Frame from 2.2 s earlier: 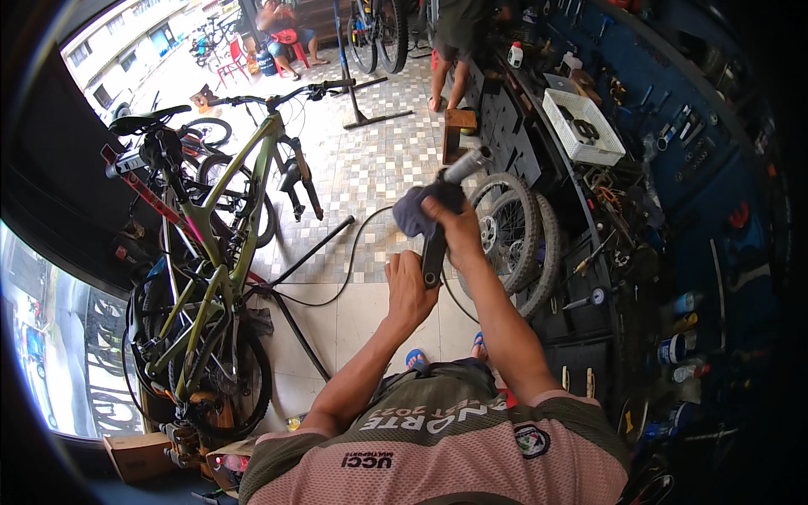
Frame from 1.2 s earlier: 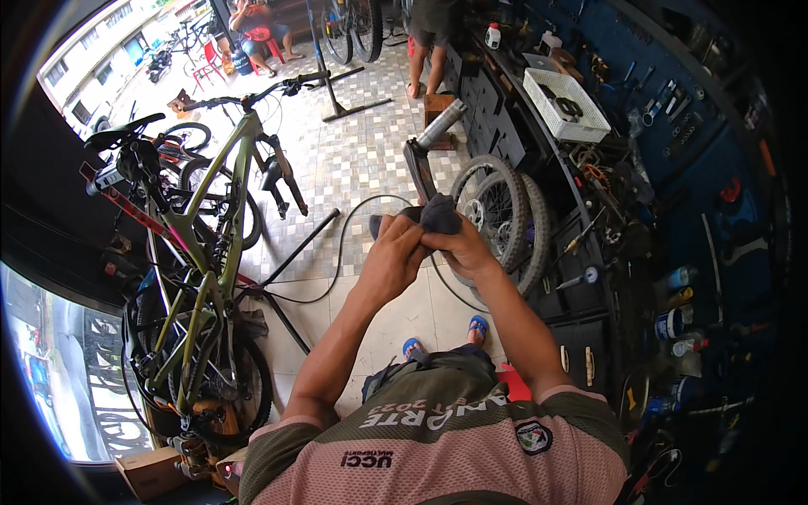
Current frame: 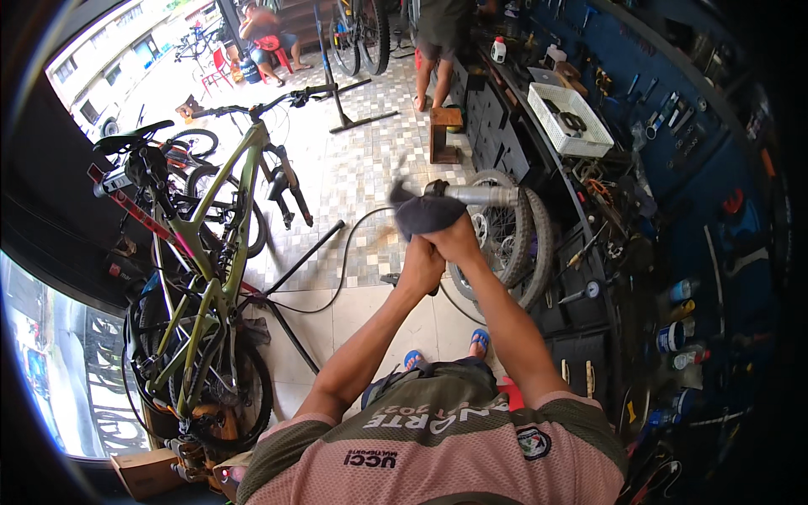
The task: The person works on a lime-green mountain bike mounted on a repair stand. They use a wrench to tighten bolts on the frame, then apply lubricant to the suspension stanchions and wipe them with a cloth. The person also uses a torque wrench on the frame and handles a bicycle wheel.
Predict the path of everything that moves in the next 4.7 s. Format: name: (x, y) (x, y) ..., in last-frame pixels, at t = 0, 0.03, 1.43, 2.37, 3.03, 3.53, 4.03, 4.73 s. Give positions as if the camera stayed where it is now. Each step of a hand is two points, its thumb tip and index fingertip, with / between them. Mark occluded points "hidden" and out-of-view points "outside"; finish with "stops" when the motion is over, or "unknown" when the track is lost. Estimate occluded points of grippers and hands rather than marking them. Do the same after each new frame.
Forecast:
black crank arm with silver spindle and pedal: (433, 208) (434, 206) (449, 284) (437, 253) (433, 256) (418, 251) (411, 256) (413, 242)
dark grey cloth: (425, 213) (419, 219) (469, 208) (488, 242) (459, 288) (448, 246) (425, 252) (461, 238)
left hand: (440, 238)/(439, 227) (441, 238)/(440, 230) (457, 310)/(446, 310) (419, 257)/(420, 248) (410, 254)/(419, 242) (416, 262)/(416, 253) (406, 265)/(400, 264) (401, 260)/(393, 254)
right hand: (416, 223)/(417, 207) (416, 222)/(418, 208) (467, 193)/(452, 215) (499, 224)/(472, 216) (440, 241)/(448, 240) (422, 248)/(447, 246) (425, 260)/(423, 240) (476, 204)/(452, 224)

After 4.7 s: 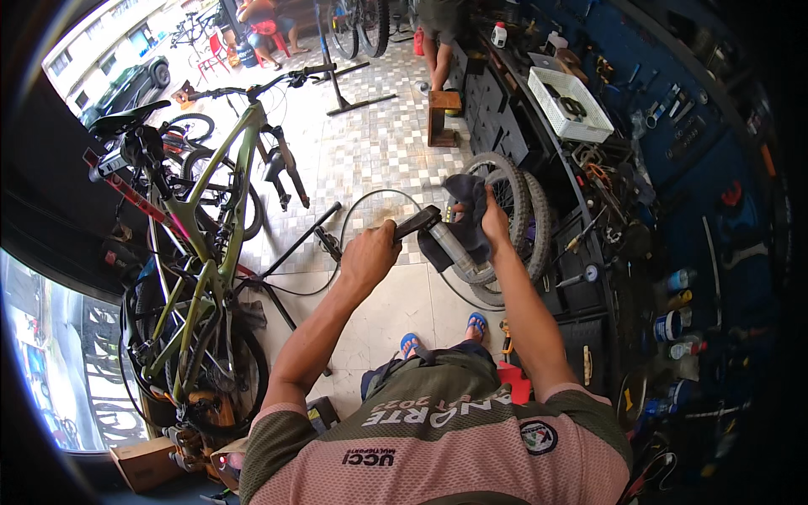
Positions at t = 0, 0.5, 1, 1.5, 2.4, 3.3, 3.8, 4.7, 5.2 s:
black crank arm with silver spindle and pedal: (412, 225) (422, 216) (398, 201) (405, 194) (419, 219) (549, 174) (579, 230) (563, 235) (484, 211)
dark grey cloth: (461, 221) (453, 286) (512, 182) (437, 217) (430, 259) (651, 227) (669, 291) hidden hidden
left hand: (400, 243)/(391, 237) (399, 222)/(397, 213) (389, 221)/(383, 204) (385, 211)/(382, 203) (394, 219)/(398, 211) (552, 189)/(542, 180) (584, 250)/(578, 247) (569, 254)/(565, 250) (503, 240)/(496, 224)
right hand: (477, 188)/(451, 207) (443, 247)/(426, 246) (524, 165)/(519, 163) (428, 212)/(451, 198) (426, 248)/(421, 248) (637, 226)/(647, 225) (657, 294)/(675, 292) (647, 345)/(662, 338) (648, 278)/(670, 262)

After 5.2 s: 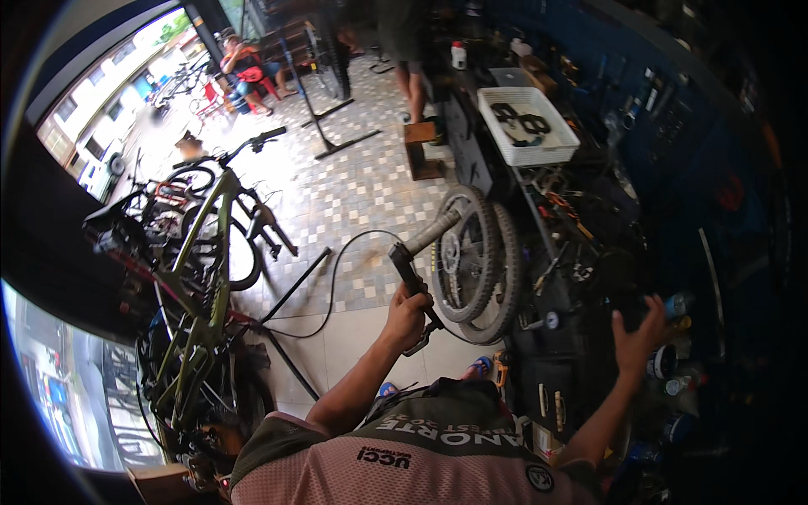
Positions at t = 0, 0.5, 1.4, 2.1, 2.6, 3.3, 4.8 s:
black crank arm with silver spindle and pedal: (408, 271) (280, 325) (249, 336) (241, 346) (251, 350) (241, 344) (232, 344)
left hand: (429, 300)/(423, 282) (307, 340)/(290, 322) (275, 353)/(265, 341) (269, 363)/(255, 352) (260, 364)/(243, 348) (267, 355)/(256, 346) (254, 349)/(244, 349)
right hand: (617, 320)/(646, 299) (317, 338)/(270, 308) (258, 343)/(221, 314) (267, 361)/(248, 332) (252, 342)/(221, 339) (267, 365)/(239, 325) (276, 340)/(224, 321)

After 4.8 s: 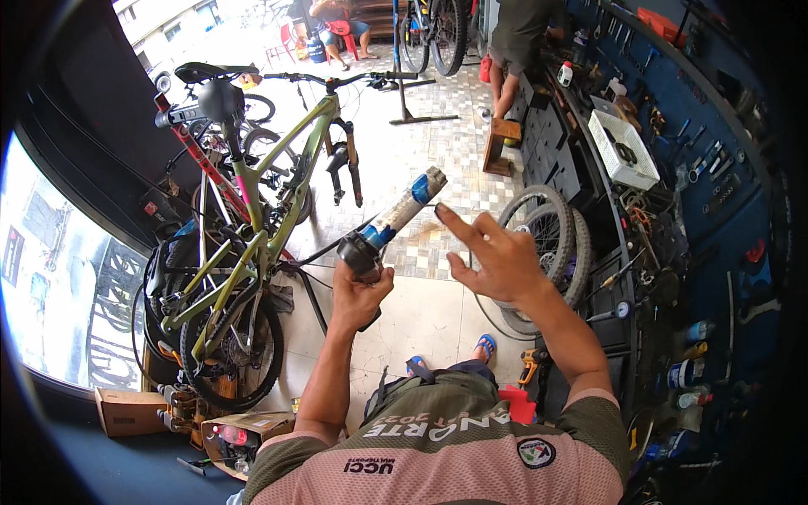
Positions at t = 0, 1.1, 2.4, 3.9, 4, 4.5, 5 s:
black crank arm with silver spindle and pedal: (361, 256) (371, 271) (433, 253) (584, 247) (582, 248) (578, 255) (568, 236)
left hand: (391, 268)/(379, 265) (393, 283)/(379, 278) (445, 270)/(440, 260) (583, 269)/(586, 259) (581, 269)/(583, 259) (578, 278)/(578, 269) (575, 257)/(573, 251)
right hand: (460, 253)/(435, 209) (454, 254)/(439, 206) (529, 283)/(540, 229) (668, 377)/(681, 384) (665, 378)/(678, 385) (664, 381)/(674, 386) (680, 363)/(700, 364)

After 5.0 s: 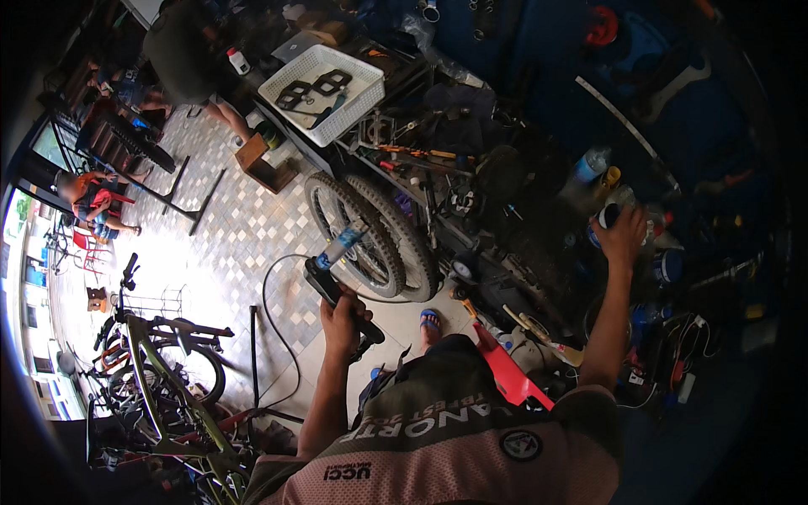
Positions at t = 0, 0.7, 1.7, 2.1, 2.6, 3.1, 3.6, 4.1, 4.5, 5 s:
black crank arm with silver spindle and pedal: (326, 285) (261, 391) (250, 436) (248, 432) (251, 432) (254, 434) (251, 434) (275, 438) stops
left hand: (352, 295)/(346, 289) (280, 394)/(278, 390) (269, 432)/(259, 431) (264, 428)/(255, 428) (261, 428)/(247, 427) (262, 430)/(249, 431) (261, 430)/(248, 431) (281, 436)/(259, 438) (279, 437)/(258, 438) (266, 441)/(256, 440)
right hand: (597, 221)/(625, 202) (297, 396)/(253, 379) (259, 438)/(224, 426) (252, 440)/(222, 415) (263, 445)/(228, 416) (256, 440)/(223, 412) (263, 437)/(232, 415) (258, 426)/(223, 408) (266, 426)/(232, 410) (257, 411)/(227, 401)

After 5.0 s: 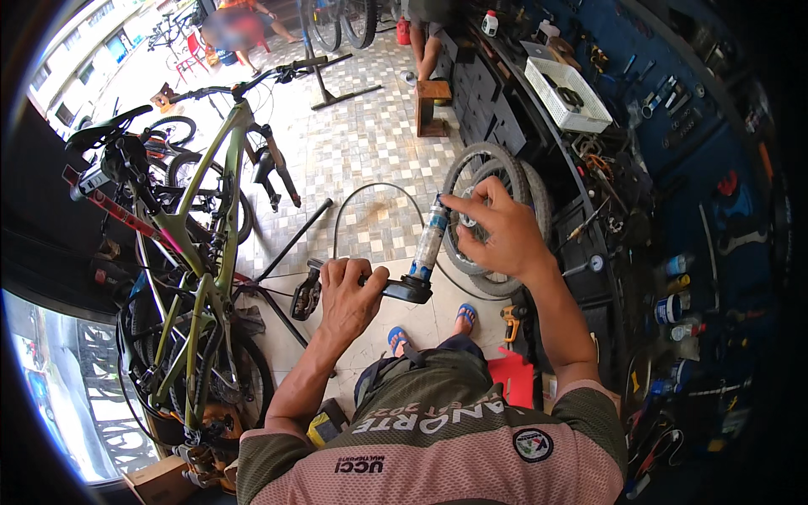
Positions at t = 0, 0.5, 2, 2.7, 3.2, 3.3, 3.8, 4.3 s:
black crank arm with silver spindle and pedal: (398, 289) (395, 286) (402, 288) (406, 293) (367, 255) (374, 259) (385, 268) (383, 268)
left hand: (375, 288)/(383, 274) (368, 280)/(382, 272) (377, 280)/(392, 275) (381, 284)/(397, 279) (378, 262)/(384, 256) (379, 262)/(388, 258) (395, 276)/(401, 271) (404, 280)/(404, 271)
right hand: (465, 232)/(447, 200) (472, 226)/(458, 205) (484, 236)/(465, 221) (476, 235)/(461, 226) (487, 229)/(464, 184) (478, 226)/(452, 184) (443, 216)/(414, 180) (452, 209)/(427, 191)

